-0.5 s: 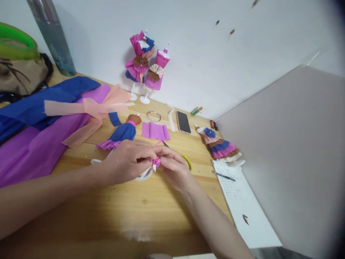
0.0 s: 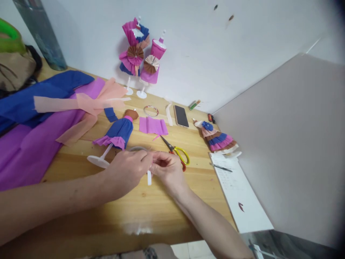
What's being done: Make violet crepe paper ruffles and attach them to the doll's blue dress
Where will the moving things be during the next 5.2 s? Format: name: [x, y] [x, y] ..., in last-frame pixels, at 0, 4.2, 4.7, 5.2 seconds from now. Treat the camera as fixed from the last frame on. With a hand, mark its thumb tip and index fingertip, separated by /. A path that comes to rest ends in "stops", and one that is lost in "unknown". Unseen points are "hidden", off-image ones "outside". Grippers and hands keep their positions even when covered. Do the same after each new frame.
left hand: [142, 158]/[142, 168] [152, 192]/[158, 200] [149, 198]/[154, 204] [156, 210]/[158, 205]

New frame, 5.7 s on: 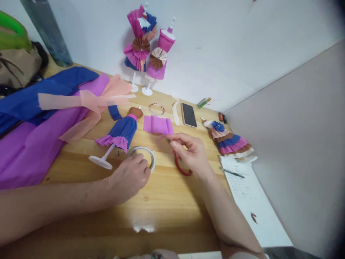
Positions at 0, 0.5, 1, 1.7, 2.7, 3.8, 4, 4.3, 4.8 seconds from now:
white double-sided tape roll: [142, 160] [157, 167] [157, 165] [145, 165] hidden [161, 146] [166, 154] [166, 156] [166, 163]
rectangular piece of violet crepe paper: [158, 125] [158, 125] [158, 125] [158, 125] [185, 126] [183, 205] stops
scissors with red and yellow handles: [182, 163] [182, 163] [182, 163] [185, 163] [193, 164] stops
left hand: [145, 171]/[142, 175] [155, 178]/[156, 184] [156, 178]/[155, 183] [155, 186]/[149, 186] unknown
right hand: [168, 142]/[163, 138] [172, 142]/[167, 140] [170, 143]/[166, 142] [181, 152]/[181, 152] [197, 120]/[202, 115] [201, 153]/[184, 148] [193, 134]/[183, 129] [190, 137]/[188, 139] [203, 142]/[200, 146]

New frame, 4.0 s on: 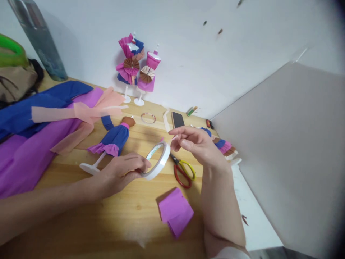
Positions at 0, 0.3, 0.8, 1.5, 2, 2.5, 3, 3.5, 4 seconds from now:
white double-sided tape roll: [156, 160] [156, 163] [157, 169] [154, 170] [153, 171] [160, 176] [153, 179] [148, 179] [137, 155]
left hand: [140, 168]/[142, 178] [141, 171]/[141, 181] [141, 177]/[135, 186] [141, 181]/[139, 192] [144, 184]/[143, 195] [145, 162]/[146, 156] [139, 154]/[140, 161] [141, 155]/[143, 159] [133, 143]/[134, 150]
right hand: [177, 141]/[170, 136] [174, 144]/[174, 146] [188, 147]/[187, 152] [172, 142]/[172, 139] [152, 160]/[145, 150] [150, 164]/[139, 161] [140, 163]/[133, 133] [137, 164]/[136, 129] [152, 159]/[136, 139]

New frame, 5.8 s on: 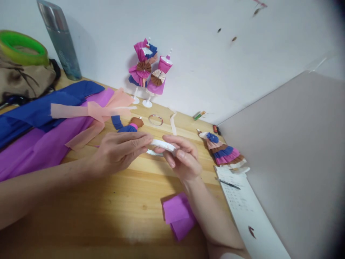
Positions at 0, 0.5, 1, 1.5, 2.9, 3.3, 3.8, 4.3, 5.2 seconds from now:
white double-sided tape roll: [161, 147] [163, 150] [161, 142] [161, 152] [154, 140] [156, 138] [153, 135] [154, 154] [155, 139]
rectangular piece of violet crepe paper: [179, 216] [179, 216] [177, 219] [177, 208] [167, 162] [158, 165] [194, 157] [195, 161] [193, 145]
left hand: [146, 148]/[154, 144] [155, 153]/[152, 165] [162, 146]/[150, 155] [167, 155]/[151, 166] [160, 156]/[163, 147] [159, 147]/[159, 146] [157, 123]/[161, 133] [166, 137]/[167, 152] [166, 140]/[164, 137]
right hand: [177, 151]/[164, 138] [179, 151]/[162, 136] [183, 219]/[179, 218] [179, 202]/[179, 209] [168, 146]/[165, 141] [157, 152]/[161, 150] [217, 127]/[215, 129] [222, 131]/[218, 138] [224, 127]/[222, 125]

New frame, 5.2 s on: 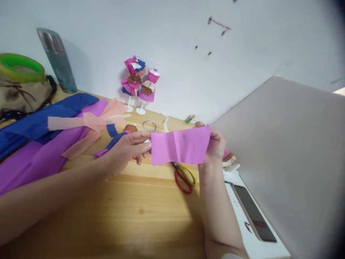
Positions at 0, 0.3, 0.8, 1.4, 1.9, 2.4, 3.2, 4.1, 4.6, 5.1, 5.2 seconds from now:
white double-sided tape roll: [147, 143] [146, 142] [150, 147] [158, 162] [149, 151] [148, 149] [150, 143] [156, 153] [156, 157] [150, 151] [150, 152]
rectangular piece of violet crepe paper: [180, 146] [179, 147] [184, 163] [189, 175] [160, 194] [147, 181] [163, 184] [175, 202] [173, 206] [166, 199] [166, 200]
left hand: [156, 143]/[155, 140] [156, 145]/[153, 141] [158, 157]/[157, 145] [164, 172]/[162, 153] [154, 164]/[153, 134] [154, 164]/[153, 136] [148, 151]/[144, 147] [152, 156]/[146, 155] [154, 162]/[153, 158] [148, 161]/[161, 158] [147, 162]/[161, 159]
right hand: [206, 128]/[206, 127] [203, 131]/[203, 131] [205, 138]/[203, 141] [218, 143]/[207, 146] [209, 169]/[193, 165] [149, 170]/[152, 171] [168, 172]/[165, 173] [160, 180]/[160, 180] [159, 178]/[159, 176] [156, 169]/[153, 174] [155, 169]/[152, 174]

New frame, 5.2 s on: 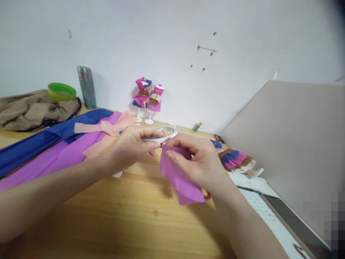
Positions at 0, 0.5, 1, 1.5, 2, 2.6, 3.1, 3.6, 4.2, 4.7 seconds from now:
white double-sided tape roll: [162, 135] [162, 135] [162, 134] [161, 136] [159, 135] [162, 135] [160, 135] [159, 136] [157, 129] [158, 131]
rectangular piece of violet crepe paper: [181, 178] [178, 177] [175, 174] [175, 174] [172, 175] [170, 169] [169, 170] [169, 170] [171, 166] [170, 162]
left hand: [160, 145]/[172, 140] [161, 145]/[173, 139] [161, 144]/[172, 139] [162, 147]/[173, 142] [160, 148]/[171, 148] [161, 143]/[165, 143] [159, 141]/[167, 144] [159, 143]/[168, 146] [160, 142]/[166, 146] [160, 140]/[166, 140]
right hand: [168, 149]/[165, 153] [166, 151]/[162, 156] [170, 148]/[169, 154] [167, 146]/[169, 153] [167, 146]/[175, 153] [169, 147]/[176, 149] [168, 147]/[169, 155] [167, 146]/[170, 153] [166, 143]/[180, 150] [171, 142]/[175, 149]

